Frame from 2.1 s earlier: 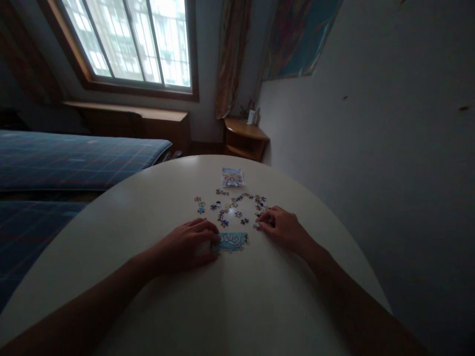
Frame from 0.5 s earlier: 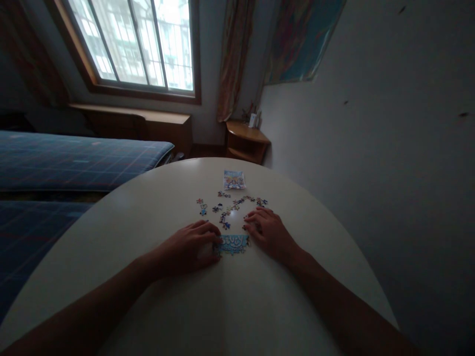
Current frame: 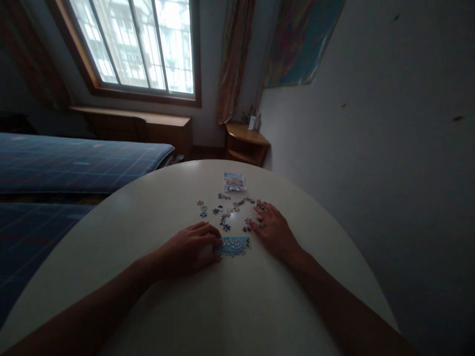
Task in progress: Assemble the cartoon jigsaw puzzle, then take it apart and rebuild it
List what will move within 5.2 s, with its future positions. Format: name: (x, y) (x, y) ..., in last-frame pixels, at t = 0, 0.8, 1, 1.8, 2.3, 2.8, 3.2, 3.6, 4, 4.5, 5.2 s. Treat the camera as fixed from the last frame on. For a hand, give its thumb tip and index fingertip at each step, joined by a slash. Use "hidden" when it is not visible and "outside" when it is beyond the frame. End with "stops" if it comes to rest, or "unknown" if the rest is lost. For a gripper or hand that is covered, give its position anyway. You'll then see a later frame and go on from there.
orange patterned puzzle piece: (220, 196) (220, 196) (220, 196) (220, 196) (220, 196) (219, 196) (219, 197) (224, 219) (227, 239) (229, 258) (234, 257)
left hand: (217, 259)/(224, 247) (226, 205)/(228, 197) (222, 201)/(222, 199) (204, 208)/(205, 196) (203, 208)/(208, 198) (218, 196)/(215, 196) (217, 199)/(217, 195) (221, 220)/(220, 220) (229, 241)/(225, 245) (219, 257)/(228, 253) (218, 267)/(236, 261)
right hand: (250, 222)/(253, 209) (253, 221)/(256, 209) (258, 217)/(262, 204) (256, 218)/(256, 206) (258, 218)/(257, 205) (258, 218)/(256, 205) (258, 218)/(256, 205) (255, 215)/(251, 209) (229, 246)/(228, 236) (235, 261)/(235, 260) (239, 262)/(238, 259)

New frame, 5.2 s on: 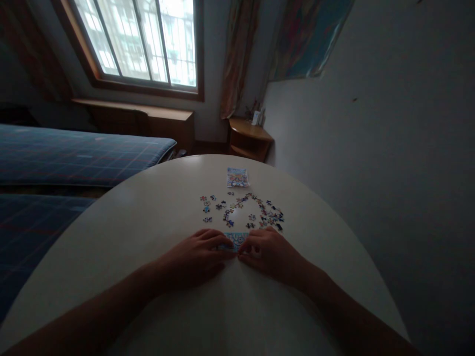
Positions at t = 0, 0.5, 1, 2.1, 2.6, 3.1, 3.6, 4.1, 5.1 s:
partly assembled blue puzzle section: (235, 241) (235, 241) (235, 241) (235, 241) (233, 239) (231, 235) stops
orange patterned puzzle piece: (237, 253) (238, 255) (238, 255) (238, 255) (238, 251) (236, 245) (234, 243) hidden hidden
red multicolored puzzle piece: (259, 201) (259, 201) (259, 201) (258, 200) (258, 200) (256, 201) (243, 220) (236, 242) (233, 247)
left hand: (221, 263)/(239, 258) (222, 265)/(239, 257) (221, 264)/(240, 257) (220, 264)/(241, 257) (220, 262)/(239, 253) (219, 259)/(235, 248) (218, 254)/(235, 245) stops
right hand: (242, 258)/(241, 256) (261, 213)/(260, 213) (257, 202)/(261, 201) (259, 202)/(258, 202) (257, 202)/(258, 200) (255, 201)/(257, 198) (242, 221)/(242, 219) (236, 249)/(234, 242) (238, 254)/(232, 246)

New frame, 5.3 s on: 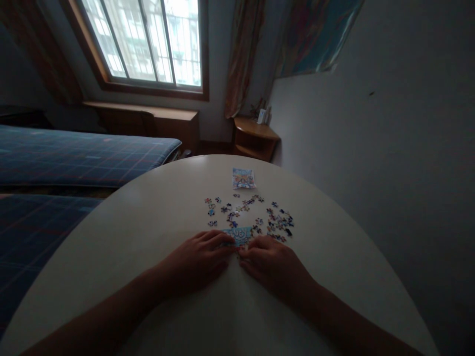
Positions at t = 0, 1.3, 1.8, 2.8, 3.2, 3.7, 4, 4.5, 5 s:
partly assembled blue puzzle section: (237, 236) (237, 237) (233, 239) (236, 246) (236, 250) (235, 243) (235, 239) stops
red multicolored puzzle piece: (239, 254) (240, 258) (240, 258) (237, 270) (239, 275) (239, 265) (239, 260) stops
yellow puzzle piece: hidden (240, 209) (240, 209) (240, 209) (241, 210) (256, 227) (260, 236) (257, 256) (256, 266)
left hand: (224, 260)/(240, 252) (219, 252)/(231, 248) (216, 250)/(228, 243) (221, 253)/(231, 245) (224, 260)/(235, 251) (221, 253)/(232, 243) stops
right hand: (245, 263)/(240, 259) (248, 255)/(242, 252) (247, 256)/(239, 240) (261, 232)/(253, 222) (254, 223)/(244, 209) (260, 230)/(254, 228) (264, 239)/(260, 234) (258, 259)/(261, 256) (258, 272)/(260, 266)

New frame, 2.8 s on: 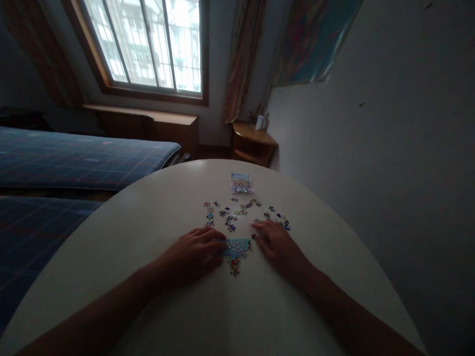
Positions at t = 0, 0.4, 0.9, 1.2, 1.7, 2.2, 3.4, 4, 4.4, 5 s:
red multicolored puzzle piece: (235, 272) (237, 278) (237, 268) (237, 262) (239, 263) (239, 263) (239, 263) hidden hidden hidden
yellow puzzle piece: (238, 213) (239, 213) (254, 230) (257, 239) (254, 258) (254, 268) (250, 270) (245, 273) (237, 267) (238, 257)
left hand: (220, 256)/(229, 248) (222, 263)/(233, 253) (220, 256)/(230, 246) (220, 253)/(229, 242) (221, 254)/(229, 243) (221, 255)/(231, 243) (221, 256)/(232, 245) (223, 256)/(233, 249) (229, 265)/(237, 265) (229, 257)/(233, 259)
right hand: (258, 236)/(251, 225) (252, 227)/(241, 213) (257, 233)/(251, 231) (261, 242)/(257, 238) (255, 261)/(258, 258) (256, 274)/(257, 269) (254, 281)/(250, 280) (250, 287)/(246, 284) (242, 280)/(238, 278) (236, 261)/(239, 256)

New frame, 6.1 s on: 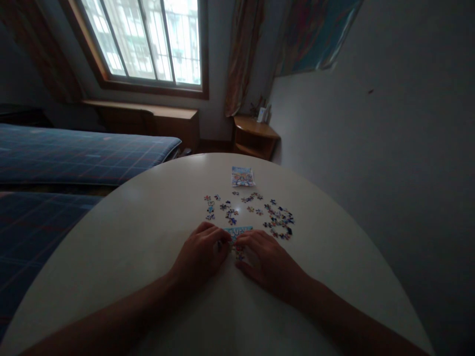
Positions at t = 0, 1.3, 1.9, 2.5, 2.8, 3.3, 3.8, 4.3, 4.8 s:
yellow and blue puzzle piece: (250, 210) (250, 210) (250, 210) (250, 210) (248, 212) (257, 228) (256, 243) (246, 251) (243, 251)
left hand: (224, 242)/(230, 243) (221, 251)/(230, 247) (222, 256)/(233, 259) (224, 257)/(235, 258) (224, 257)/(234, 258) (222, 255)/(229, 253) (223, 256)/(232, 251) stops
right hand: (241, 262)/(234, 247) (239, 269)/(230, 253) (267, 226)/(262, 218) (258, 229)/(250, 216) (258, 231)/(247, 214) (259, 232)/(256, 225) (258, 249)/(258, 243) (247, 255)/(247, 251) (247, 256)/(242, 251)

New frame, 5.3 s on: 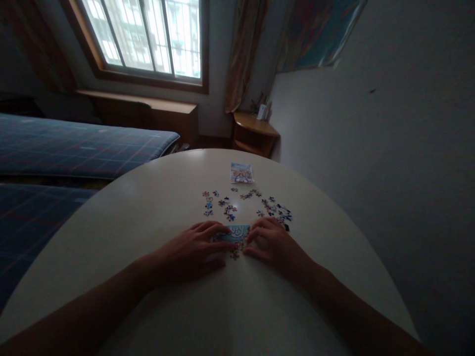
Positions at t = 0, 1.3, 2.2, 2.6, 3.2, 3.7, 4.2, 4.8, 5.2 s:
dark patterned puzzle piece: hidden hidden (270, 227) (257, 228) (254, 238) (252, 254) (239, 260) stops
right hand: (245, 252)/(247, 244) (246, 253)/(242, 254) (273, 227)/(271, 222) (265, 229)/(261, 228) (262, 243)/(255, 237) (260, 257)/(255, 254) (246, 263)/(242, 260) stops

